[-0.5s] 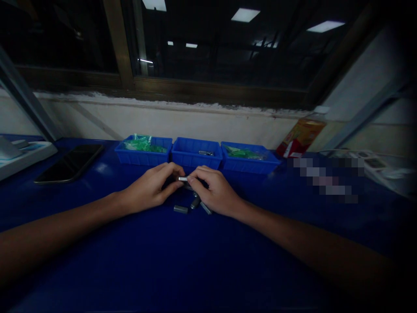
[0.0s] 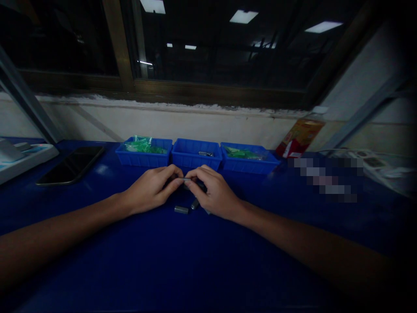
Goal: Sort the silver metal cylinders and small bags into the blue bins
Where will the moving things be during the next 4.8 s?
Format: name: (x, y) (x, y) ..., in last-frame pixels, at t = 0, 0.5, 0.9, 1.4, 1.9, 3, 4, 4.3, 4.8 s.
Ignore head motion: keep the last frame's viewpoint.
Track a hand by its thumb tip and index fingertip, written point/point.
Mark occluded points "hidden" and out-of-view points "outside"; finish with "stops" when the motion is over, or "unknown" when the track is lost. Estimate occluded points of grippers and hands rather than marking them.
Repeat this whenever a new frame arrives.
silver metal cylinder: (186, 179) (186, 179) (207, 155) stops
silver metal cylinder: hidden hidden (183, 191) (184, 185) (187, 181) (188, 177) stops
left hand: (181, 181)/(181, 179) (181, 182)/(182, 181) (184, 195)/(188, 190) (183, 187)/(184, 185) (181, 177)/(181, 176) (185, 180)/(185, 181) stops
right hand: (188, 182)/(186, 183) (188, 182)/(188, 182) (210, 158)/(211, 157) (212, 155)/(212, 154) (186, 186)/(187, 183) (190, 180)/(190, 182) (190, 179)/(191, 180) stops

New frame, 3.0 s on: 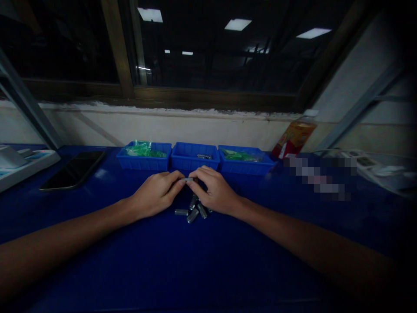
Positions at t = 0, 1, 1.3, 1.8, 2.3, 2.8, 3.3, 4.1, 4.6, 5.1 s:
silver metal cylinder: (188, 179) (185, 180) (188, 181) (188, 180) (187, 181) (185, 178) (188, 181) (189, 177) (205, 156) (205, 156)
silver metal cylinder: (181, 212) (181, 212) (181, 212) (181, 212) (181, 212) (181, 212) (181, 212) (181, 212) (179, 199) (178, 189)
left hand: (184, 182)/(184, 183) (184, 183)/(185, 181) (184, 181)/(183, 185) (184, 181)/(184, 182) (185, 183)/(187, 178) (184, 182)/(185, 176) (185, 182)/(184, 182) (187, 184)/(181, 188) (192, 200)/(183, 194) (179, 195)/(187, 192)
right hand: (190, 182)/(190, 184) (189, 181)/(191, 183) (191, 184)/(189, 183) (189, 185)/(189, 181) (191, 180)/(193, 187) (191, 181)/(189, 183) (189, 189)/(188, 181) (193, 179)/(191, 178) (207, 158)/(209, 157) (203, 164)/(203, 162)

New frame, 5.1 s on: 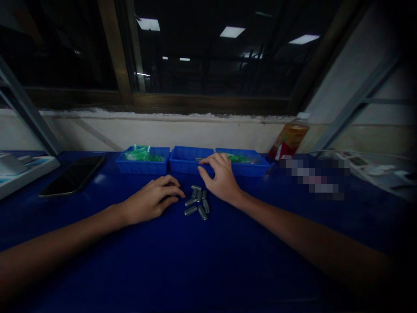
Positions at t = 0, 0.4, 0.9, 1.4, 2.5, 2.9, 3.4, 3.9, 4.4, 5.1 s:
silver metal cylinder: (176, 192) (175, 185) (176, 187) (178, 190) (180, 186) (179, 187) (180, 187) (180, 184) (182, 187) (196, 164)
pile of silver metal cylinders: (197, 202) (197, 202) (187, 210) (189, 213) stops
left hand: (176, 199)/(184, 195) (170, 188)/(173, 182) (173, 189)/(173, 189) (176, 185)/(177, 181) (180, 191)/(180, 184) (176, 184)/(173, 192) (177, 190)/(178, 186) (179, 191)/(179, 183) (179, 188)/(177, 187) (178, 196)/(190, 184)
right hand: (200, 168)/(199, 165) (186, 185)/(186, 187) (175, 200)/(174, 191) (183, 195)/(179, 189) (187, 185)/(186, 193) (182, 193)/(183, 190) (184, 188)/(186, 192) (185, 187)/(185, 190) (185, 190)/(183, 188) (199, 168)/(199, 166)

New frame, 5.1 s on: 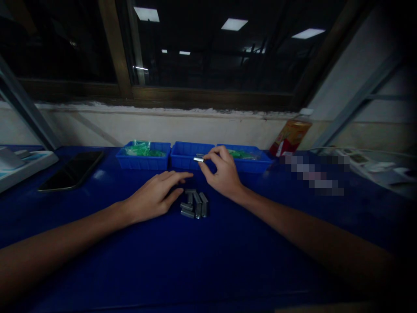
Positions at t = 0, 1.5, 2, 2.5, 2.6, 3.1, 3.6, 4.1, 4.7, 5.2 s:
silver metal cylinder: (190, 191) (185, 186) (184, 183) (186, 180) (184, 179) (185, 182) (185, 183) (182, 182) (182, 182) (185, 179)
left hand: (181, 191)/(192, 180) (180, 185)/(180, 185) (181, 187)/(182, 182) (182, 183)/(181, 180) (182, 185)/(183, 179) (181, 181)/(181, 184) (181, 182)/(182, 184) (183, 185)/(183, 182) (182, 185)/(183, 180) (184, 185)/(182, 186)
right hand: (202, 163)/(202, 162) (184, 191)/(185, 186) (187, 183)/(189, 189) (187, 184)/(187, 183) (188, 183)/(188, 184) (187, 186)/(186, 182) (185, 188)/(186, 183) (188, 183)/(190, 188) (188, 183)/(189, 187) (189, 181)/(188, 180)

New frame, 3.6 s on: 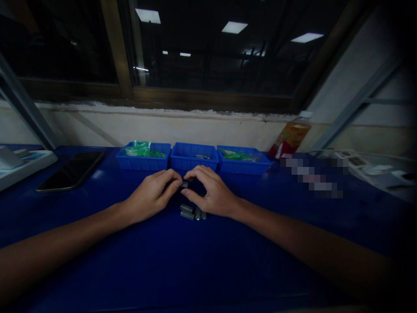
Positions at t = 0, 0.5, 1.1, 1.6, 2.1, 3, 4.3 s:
silver metal cylinder: (185, 184) (183, 183) (183, 183) (185, 180) (201, 156) (202, 157) hidden
silver metal cylinder: hidden hidden hidden hidden (186, 197) (185, 186) (185, 179)
left hand: (181, 183)/(182, 185) (183, 186)/(183, 183) (182, 186)/(183, 181) (184, 186)/(182, 187) (184, 198)/(187, 195) (182, 182)/(178, 191) (180, 185)/(182, 178)
right hand: (185, 189)/(186, 183) (188, 184)/(189, 189) (188, 184)/(189, 188) (189, 182)/(188, 181) (206, 157)/(209, 159) (186, 189)/(184, 184) (188, 183)/(188, 182)

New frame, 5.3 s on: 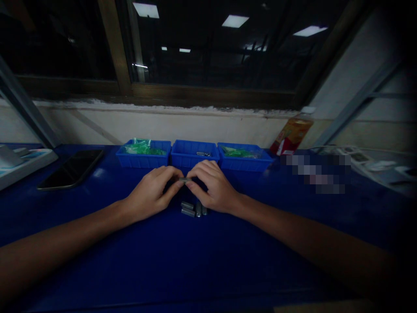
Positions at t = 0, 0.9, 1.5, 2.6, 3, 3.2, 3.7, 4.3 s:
silver metal cylinder: (184, 180) (183, 182) (185, 180) (206, 153) (201, 154) stops
silver metal cylinder: hidden hidden hidden hidden (186, 196) (180, 197) (182, 181) (184, 180)
left hand: (182, 182)/(182, 181) (183, 185)/(183, 183) (180, 180)/(180, 185) (192, 207)/(189, 190) (187, 202)/(190, 194) (180, 199)/(188, 189) (177, 180)/(177, 181) (181, 185)/(181, 180)
right hand: (187, 185)/(188, 180) (186, 182)/(190, 185) (184, 187)/(185, 180) (208, 156)/(209, 155) (206, 156)/(209, 156) (203, 160)/(204, 156) (187, 188)/(184, 181) (190, 179)/(190, 182)

